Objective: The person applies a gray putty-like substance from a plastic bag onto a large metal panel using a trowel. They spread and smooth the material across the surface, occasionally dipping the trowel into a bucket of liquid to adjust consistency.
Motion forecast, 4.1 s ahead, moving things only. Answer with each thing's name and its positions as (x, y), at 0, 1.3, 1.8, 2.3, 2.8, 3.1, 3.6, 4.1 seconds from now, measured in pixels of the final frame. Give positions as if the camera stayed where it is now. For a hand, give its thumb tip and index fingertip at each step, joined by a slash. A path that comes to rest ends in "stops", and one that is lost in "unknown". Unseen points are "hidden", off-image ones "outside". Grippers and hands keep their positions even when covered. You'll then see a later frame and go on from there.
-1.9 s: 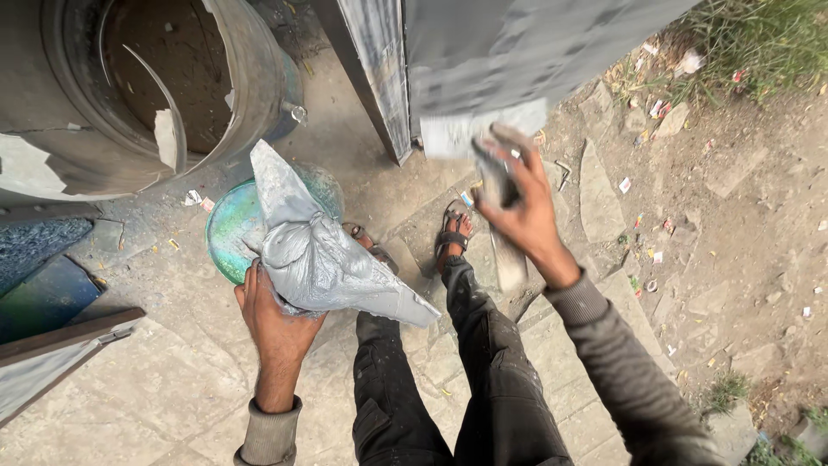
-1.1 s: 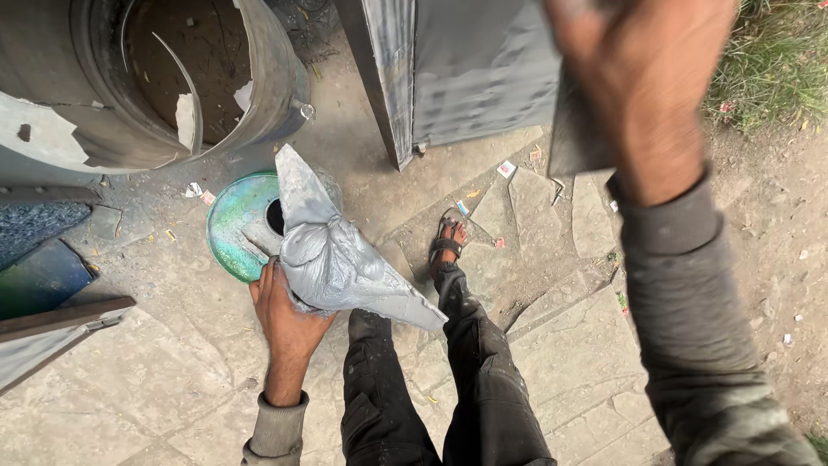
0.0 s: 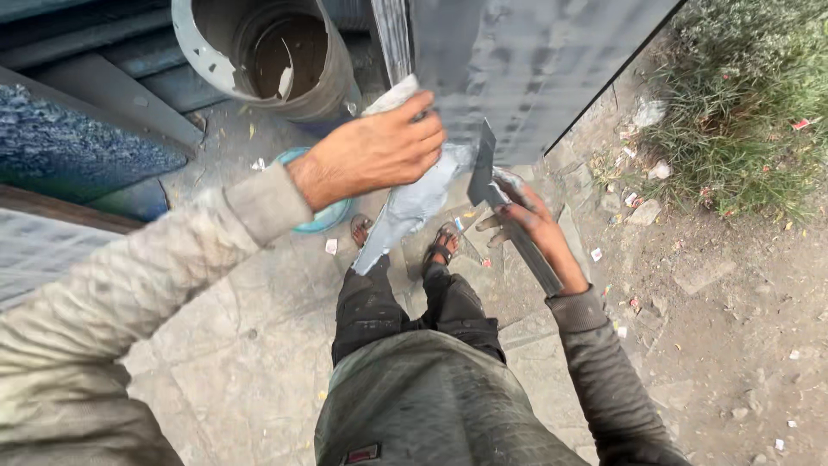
wide scraper loaded with gray putty: (414, 197) (510, 180) (493, 175) (409, 107) (445, 166) (430, 181) (414, 223) (451, 193)
T-shaped metal putty spreader: (494, 192) (585, 180) (631, 183) (612, 194) outside outside (532, 107) (525, 169)
left hand: (414, 147)/(415, 137) (484, 212)/(471, 162) (459, 197)/(448, 137) (410, 163)/(377, 100) (436, 192)/(423, 144) (420, 197)/(409, 160) (406, 230)/(393, 201) (442, 212)/(431, 180)
right hand: (507, 207)/(496, 176) (551, 249)/(591, 184) (628, 222)/(621, 172) (627, 230)/(622, 183) outside outside (526, 111)/(523, 97) (513, 185)/(525, 169)

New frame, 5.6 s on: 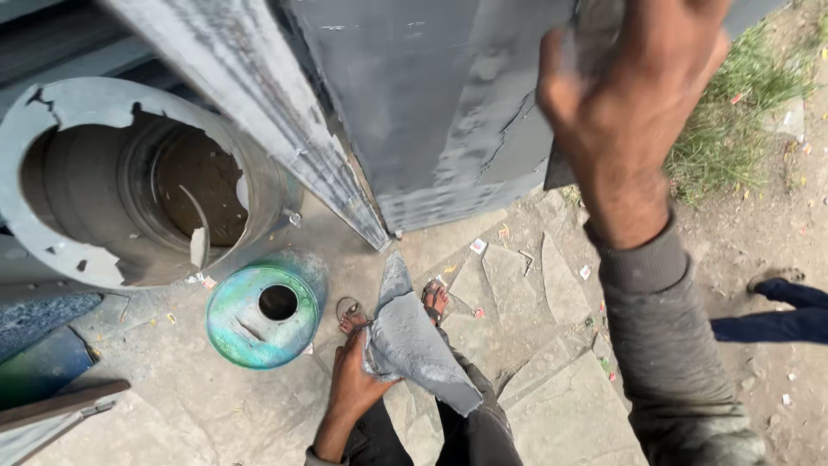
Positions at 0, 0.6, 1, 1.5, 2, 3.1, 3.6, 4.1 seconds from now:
wide scraper loaded with gray putty: (410, 340) (396, 365) (428, 318) (425, 304) (407, 338) (440, 291) (483, 271) (442, 321)
T-shaped metal putty spreader: (582, 58) (454, 211) (504, 286) (602, 177) (642, 196) (515, 302) (725, 115) (712, 155)
left hand: (408, 375)/(377, 328) (397, 388)/(377, 355) (430, 349)/(401, 307) (408, 348)/(374, 287) (398, 373)/(375, 325) (429, 304)/(422, 279) (463, 296)/(441, 241) (431, 348)/(409, 301)
right hand: (552, 74)/(578, 4) (443, 215)/(436, 211) (491, 322)/(493, 300) (578, 246)/(583, 185) (607, 56)/(630, 31) (494, 327)/(496, 301) (692, 172)/(721, 113) (668, 92)/(696, 9)

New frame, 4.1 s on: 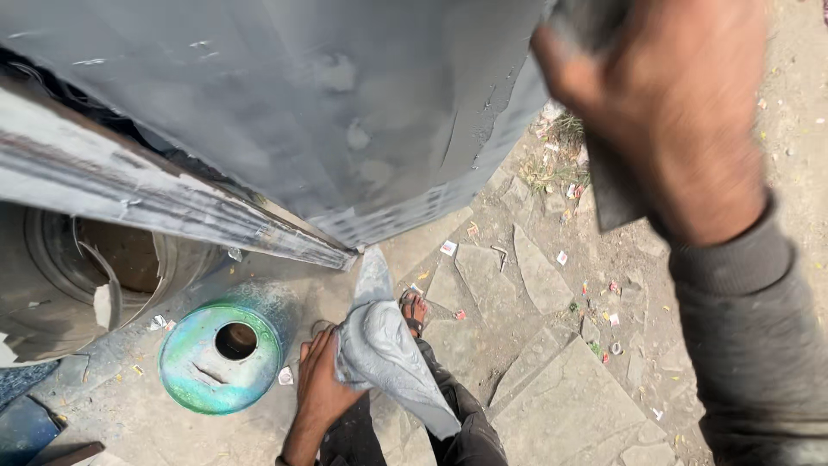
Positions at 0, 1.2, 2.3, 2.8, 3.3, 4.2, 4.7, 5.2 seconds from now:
wide scraper loaded with gray putty: (386, 347) (436, 337) (430, 350) (387, 303) (414, 390) (432, 398) (475, 425) (582, 443)
T-shaped metal putty spreader: (608, 142) (524, 279) (531, 339) (638, 274) outside outside (675, 175) (762, 311)
left hand: (376, 378)/(347, 330) (433, 357)/(408, 291) (408, 384)/(383, 339) (406, 365)/(351, 306) (424, 414)/(385, 356) (444, 444)/(399, 384) outside/(440, 399) outside/(540, 398)
right hand: (553, 72)/outside (532, 311)/(513, 267) (563, 367)/(528, 349) (634, 320)/(620, 277) outside outside (655, 227)/(684, 147) (735, 357)/(743, 291)

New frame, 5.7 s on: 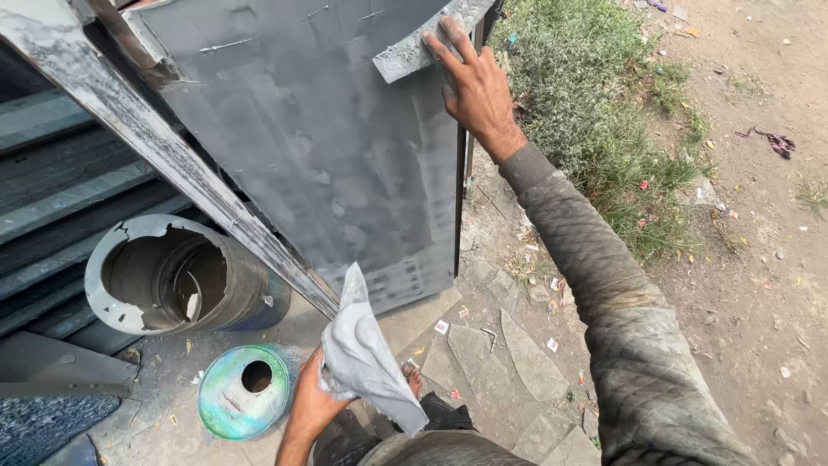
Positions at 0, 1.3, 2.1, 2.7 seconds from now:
wide scraper loaded with gray putty: (362, 352) (338, 314) (369, 341) (417, 406)
T-shaped metal putty spreader: (433, 45) (428, 348) (444, 305) (435, 451)
left hand: (367, 386)/(345, 339) (355, 348)/(306, 331) (349, 311)/(354, 295) (452, 359)/(464, 346)
right hand: (456, 90)/(432, 42) (457, 372)/(421, 335) (459, 329)/(444, 298) (442, 454)/(424, 410)

